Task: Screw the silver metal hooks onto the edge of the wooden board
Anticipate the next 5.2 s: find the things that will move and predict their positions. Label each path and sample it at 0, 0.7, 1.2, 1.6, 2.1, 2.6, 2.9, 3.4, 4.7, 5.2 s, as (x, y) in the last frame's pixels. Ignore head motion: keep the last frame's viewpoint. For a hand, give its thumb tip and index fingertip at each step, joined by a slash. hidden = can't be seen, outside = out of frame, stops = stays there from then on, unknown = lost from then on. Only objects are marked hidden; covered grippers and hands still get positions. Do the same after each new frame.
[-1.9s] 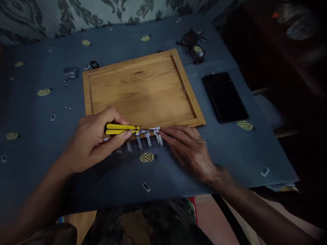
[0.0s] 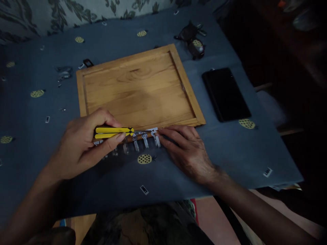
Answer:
yellow and black screwdriver: (123, 132) (109, 108) (117, 115) stops
left hand: (123, 134)/(119, 130) (107, 113)/(102, 107) (133, 127)/(129, 119) (156, 148)/(150, 130) (155, 145)/(149, 132) stops

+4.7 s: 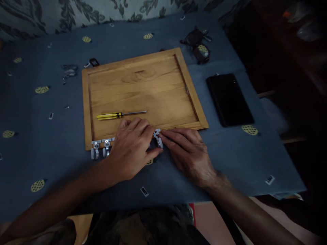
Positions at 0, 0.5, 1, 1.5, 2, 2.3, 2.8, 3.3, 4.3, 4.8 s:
left hand: (159, 146)/(154, 135) (159, 146)/(153, 135) (159, 146)/(153, 134) (146, 129)/(148, 126) (142, 131)/(150, 132) (127, 117)/(134, 117) (59, 138)/(66, 132) (74, 135)/(77, 132) (70, 114)/(62, 109) (72, 115)/(64, 109)

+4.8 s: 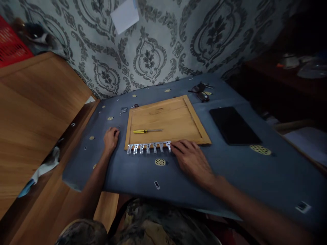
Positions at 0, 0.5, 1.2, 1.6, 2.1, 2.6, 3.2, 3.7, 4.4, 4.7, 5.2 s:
left hand: (121, 131)/(118, 128) (125, 128)/(126, 129) (166, 139)/(165, 141) (167, 140)/(165, 142) (169, 140)/(166, 142) (172, 141)/(167, 142) (165, 142)/(165, 142) (166, 144)/(166, 146) (164, 139)/(167, 140) stops

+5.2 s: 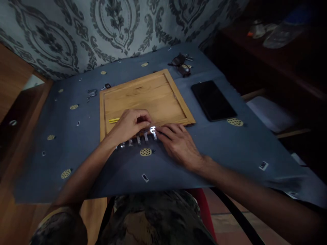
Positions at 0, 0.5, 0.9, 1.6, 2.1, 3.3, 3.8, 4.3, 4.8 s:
left hand: (149, 124)/(150, 125) (147, 126)/(150, 127) (148, 127)/(151, 128) stops

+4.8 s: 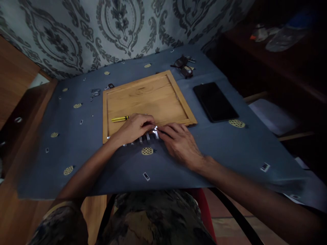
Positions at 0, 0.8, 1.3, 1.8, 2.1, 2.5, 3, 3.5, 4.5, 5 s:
yellow and black screwdriver: (126, 118) (128, 117) (124, 110) (139, 113) (140, 114) (141, 115) (141, 117) (141, 117) (151, 115) (150, 114)
left hand: (154, 126)/(153, 129) (124, 118)/(125, 115) (121, 111)/(118, 109) (145, 106)/(139, 106) (146, 111)/(142, 109) (148, 112)/(143, 110) (147, 113)/(142, 110) (148, 114)/(143, 110) (154, 113)/(155, 102) (156, 113)/(156, 100)

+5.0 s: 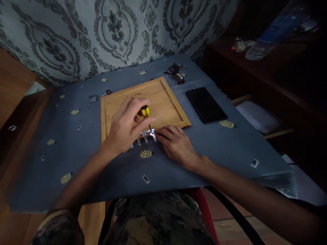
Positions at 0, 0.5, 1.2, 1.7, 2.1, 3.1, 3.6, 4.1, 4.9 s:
yellow and black screwdriver: (148, 118) (146, 117) (148, 117) (147, 116) (147, 117) (145, 118) (146, 118) (142, 118) (139, 116)
left hand: (153, 116)/(153, 105) (150, 114)/(151, 102) (150, 115)/(152, 101) (147, 114)/(152, 102) (148, 115)/(152, 103) (146, 114)/(150, 103) (147, 114)/(150, 104) (146, 114)/(147, 102) (147, 115)/(141, 92)

